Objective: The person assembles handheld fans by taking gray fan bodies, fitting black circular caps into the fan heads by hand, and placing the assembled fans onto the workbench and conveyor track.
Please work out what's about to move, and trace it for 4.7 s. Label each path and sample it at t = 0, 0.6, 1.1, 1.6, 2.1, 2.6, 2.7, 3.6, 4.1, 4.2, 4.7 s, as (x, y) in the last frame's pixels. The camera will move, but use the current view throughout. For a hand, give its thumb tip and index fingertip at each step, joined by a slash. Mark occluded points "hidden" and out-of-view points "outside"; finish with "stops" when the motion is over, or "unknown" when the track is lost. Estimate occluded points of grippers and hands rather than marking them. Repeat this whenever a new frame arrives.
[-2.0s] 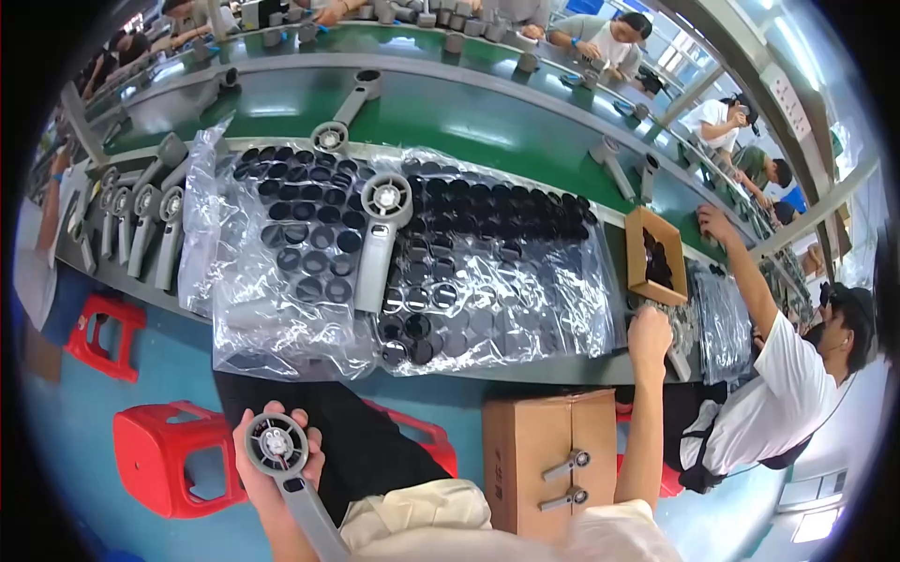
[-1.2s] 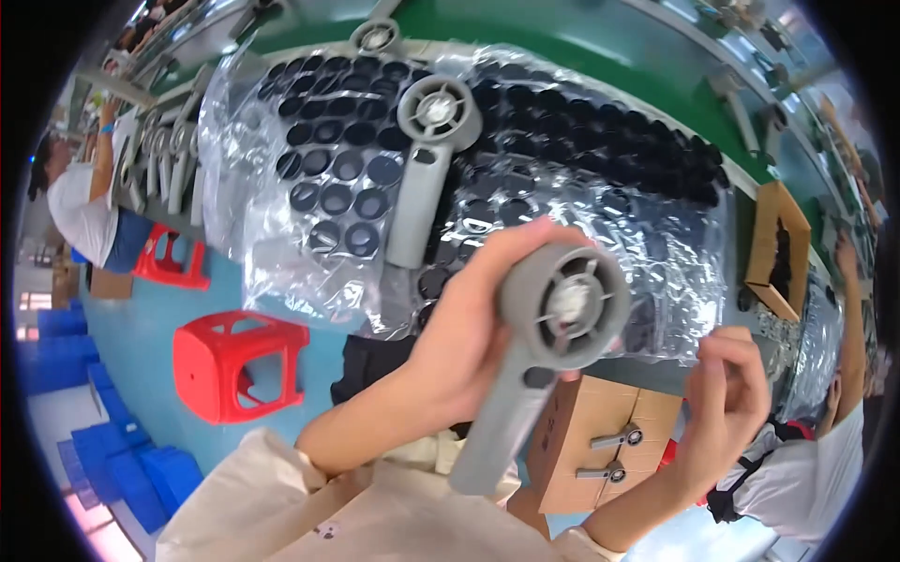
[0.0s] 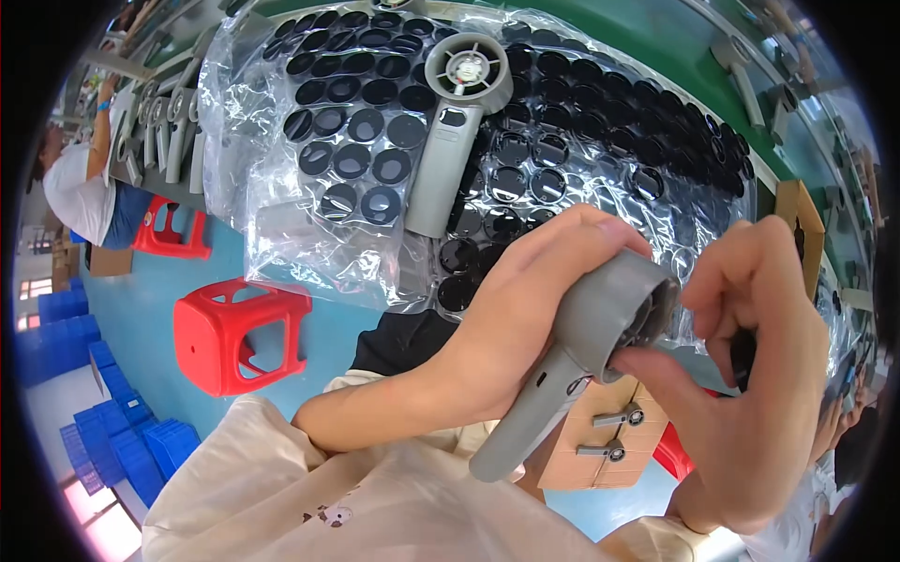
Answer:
gray handheld fan body: (577, 358) (550, 368) (550, 396) (534, 382) (567, 363) (590, 380) (596, 385) (582, 374) (575, 381) stops
black circular cap: (742, 357) (732, 343) (692, 332) (660, 325) (692, 401) (708, 395) (714, 400) hidden hidden hidden (625, 391)
left hand: (615, 222)/(643, 255) (591, 235)/(643, 284) (629, 287)/(674, 335) (581, 239)/(649, 292) (569, 202)/(626, 243) (608, 232)/(658, 265) (619, 248)/(661, 277) (605, 239)/(648, 266) (594, 229)/(644, 280) (596, 230)/(646, 279) (598, 237)/(642, 287)
right hand: (637, 360)/(698, 297) (769, 316)/(778, 294) (703, 335)/(712, 296) (611, 357)/(671, 331) (630, 441)/(730, 376) (635, 425)/(736, 379) (632, 417)/(729, 389) (655, 384)/(684, 375) (633, 423)/(639, 397) (620, 414)/(638, 389) (611, 403)/(639, 378)

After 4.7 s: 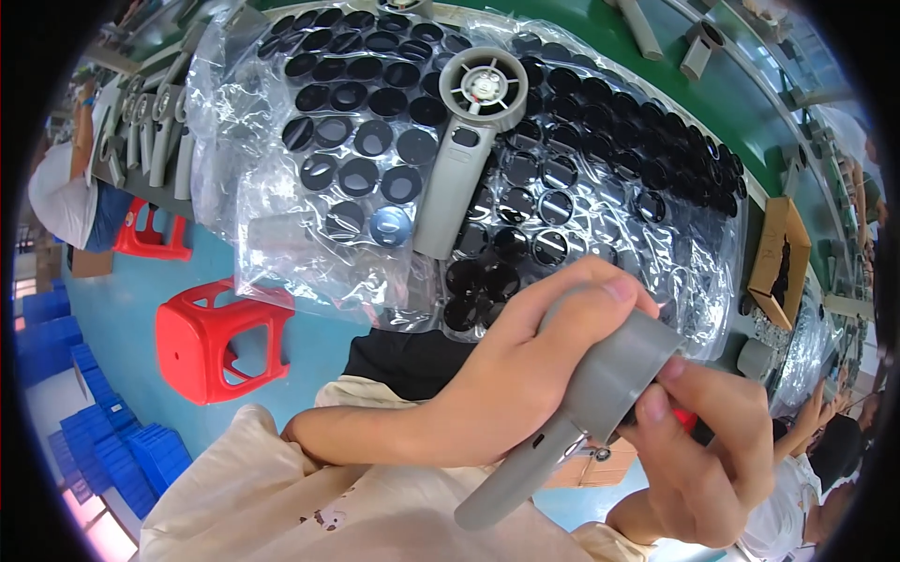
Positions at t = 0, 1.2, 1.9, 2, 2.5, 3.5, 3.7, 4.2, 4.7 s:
gray handheld fan body: (579, 405) (661, 361) (561, 378) (574, 386) (588, 377) (550, 342) (549, 334) (606, 326) (597, 324)
black circular cap: (633, 413) (684, 400) (597, 357) (610, 366) (759, 376) hidden hidden hidden hidden
black circular cap: hidden hidden hidden hidden hidden (731, 210) (749, 230) (715, 400) (692, 394)
left hand: (612, 272)/(646, 314) (660, 438)/(690, 297) (591, 319)/(622, 285) (597, 327)/(627, 293) (620, 301)/(629, 281) (573, 225)/(612, 237) (570, 207)/(614, 226) (633, 240)/(637, 223) (642, 284)/(652, 250)
right hand: (617, 422)/(649, 405) (704, 423)/(708, 311) (597, 378)/(640, 341) (601, 386)/(646, 349) (744, 362)/(792, 337) (728, 220)/(734, 220) (752, 235)/(754, 245) (652, 465)/(749, 377) (620, 437)/(734, 378)

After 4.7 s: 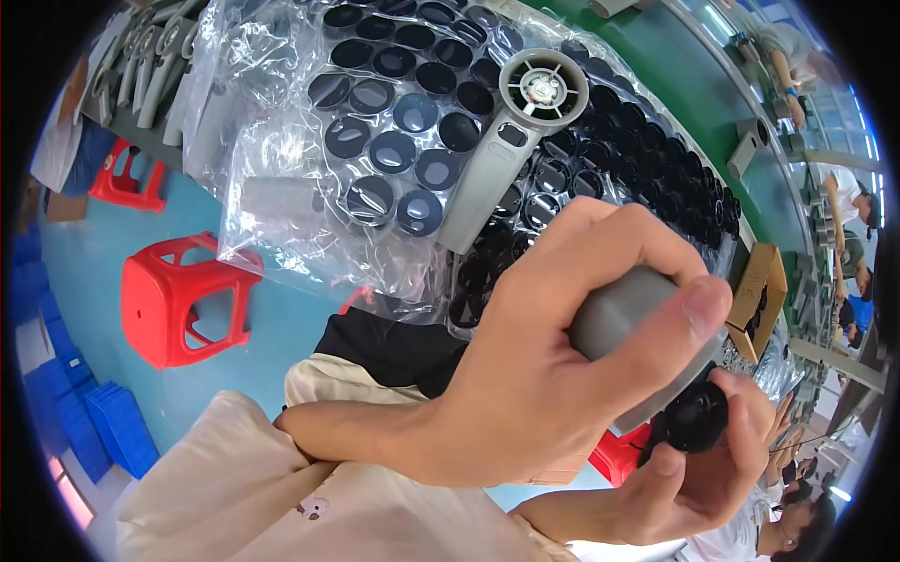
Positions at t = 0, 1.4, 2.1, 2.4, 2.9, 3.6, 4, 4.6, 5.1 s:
gray handheld fan body: (640, 351) (640, 367) (674, 357) (681, 354) (679, 368) (659, 354) (627, 389) (664, 354) (675, 381)
black circular cap: (695, 416) hidden (675, 375) (676, 402) (679, 425) (705, 442) (683, 467) (677, 436) (656, 430)
left hand: (693, 326)/(691, 293) (680, 365)/(694, 304) (669, 322)/(683, 227) (671, 447)/(711, 290) (665, 460)/(718, 338) (573, 488)/(634, 403) (665, 517)/(726, 287) (609, 468)/(625, 333) (628, 444)/(712, 342)
right hand: (625, 447)/(733, 407) (648, 413)/(724, 352) (712, 405)/(699, 282) (700, 427)/(708, 306) (702, 453)/(727, 343) (736, 460)/(753, 373) (715, 474)/(727, 352) (697, 460)/(750, 352) (678, 468)/(722, 334)

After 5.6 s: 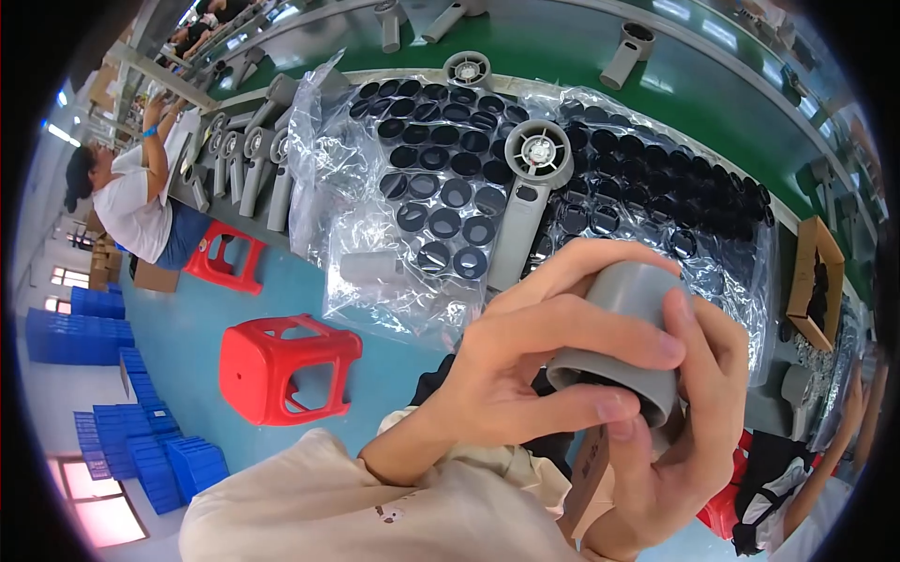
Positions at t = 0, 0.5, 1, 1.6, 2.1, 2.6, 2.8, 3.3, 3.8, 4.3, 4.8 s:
gray handheld fan body: (626, 344) (629, 312) (633, 304) (648, 337) (606, 396) (607, 327) (612, 253) (708, 70) (769, 155) (683, 226) (673, 228)
gray handheld fan body: (388, 24) (388, 24) (388, 24) (388, 24) (388, 24) (388, 24) (388, 24) (334, 45) (329, 4) (326, 101) (423, 129)
black circular cap: (607, 389) (613, 357) (635, 344) (661, 327) (631, 318) (596, 309) (614, 216) hidden hidden hidden hidden
left hand: (620, 434)/(662, 346) (611, 376)/(636, 287) (624, 369)/(654, 307) (577, 351)/(619, 222) (550, 453)/(572, 309) (539, 382)/(555, 242) (558, 244)/(567, 123) (352, 12)/(326, 12) (308, 12)/(325, 9) (279, 117)/(332, 98) (440, 196)/(431, 143)
right hand: (605, 409)/(665, 305) (632, 375)/(694, 239) (637, 358)/(681, 218) (666, 348)/(634, 227) (632, 459)/(559, 299) (571, 324)/(582, 208) (598, 189)/(601, 114) (717, 48)/(700, 55) (817, 144)/(730, 113) (764, 179)/(685, 89) (727, 137)/(675, 104)

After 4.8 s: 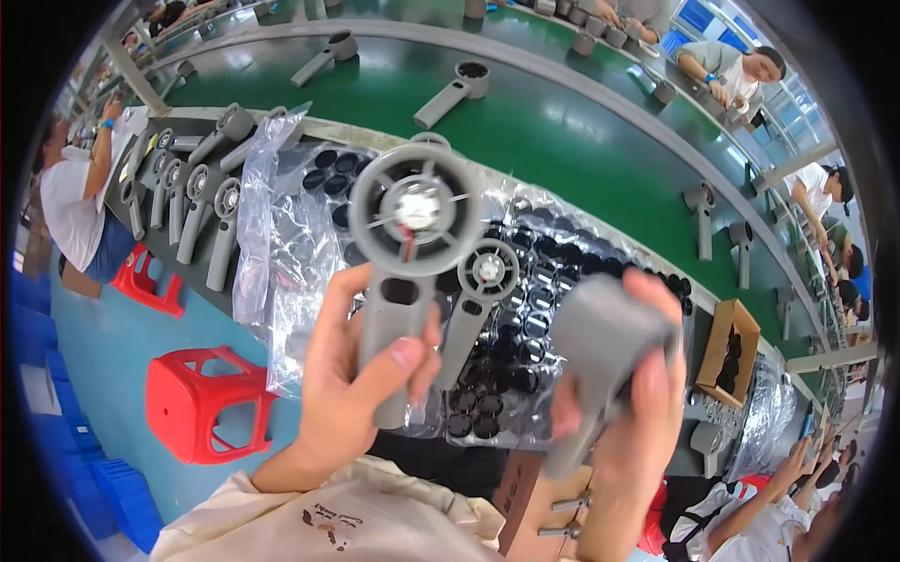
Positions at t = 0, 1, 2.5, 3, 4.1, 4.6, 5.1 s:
gray handheld fan body: (602, 362) (496, 79) stops
gray handheld fan body: (404, 274) (350, 333) (536, 419) (551, 408) (534, 389) stops
left hand: (417, 348)/(404, 277) (407, 380)/(386, 314) (552, 462)/(542, 392) (543, 452)/(534, 381) (500, 435)/(483, 345) (501, 443)/(486, 356) (504, 439)/(490, 352)
right hand: (665, 352)/(631, 269) (681, 268)/(684, 268) (730, 415)/(731, 412) (757, 417)/(761, 407) (539, 416)/(542, 401) (540, 427)/(546, 406) (537, 420)/(554, 405)

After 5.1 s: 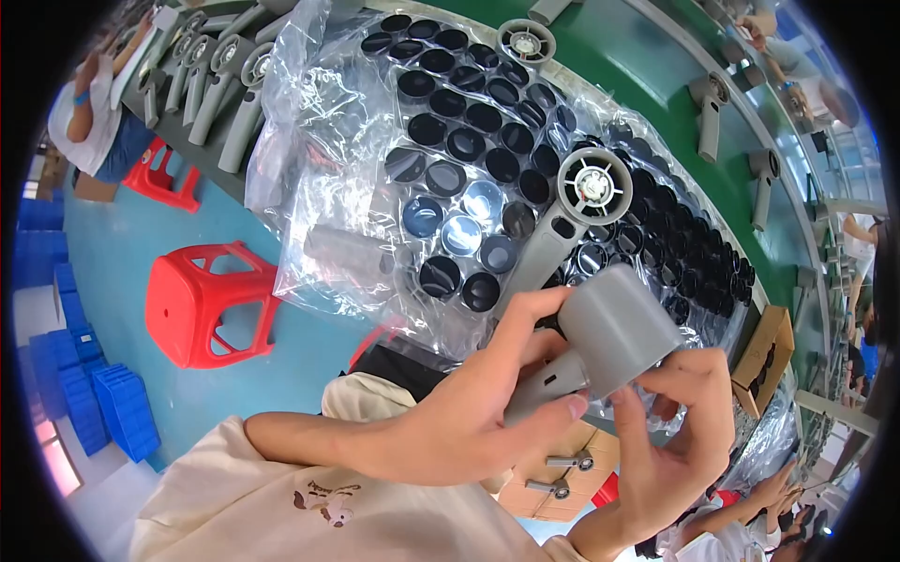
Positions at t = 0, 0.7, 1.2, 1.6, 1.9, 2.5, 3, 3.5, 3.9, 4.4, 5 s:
gray handheld fan body: (593, 351) hidden hidden hidden hidden (614, 371) (577, 438) (549, 487) (565, 479) (594, 464) (570, 409)
left hand: (568, 407)/(572, 294) (531, 389)/(547, 305) (95, 189)/(96, 215) (88, 206)/(90, 194) (90, 244)/(95, 205) (77, 234)/(113, 142) (708, 335)/(741, 307) (748, 445)/(746, 444) (748, 438)/(750, 437) (638, 386)/(662, 373) (593, 306)/(621, 327)
right hand: (607, 390)/(639, 380) (592, 342)/(629, 267) (660, 331)/(674, 295) (642, 319)/(670, 286) (657, 316)/(673, 285) (662, 389)/(683, 330) (587, 452)/(628, 396) (557, 494)/(594, 467) (597, 505)/(621, 478) (641, 450)/(654, 399) (674, 328)/(687, 326)

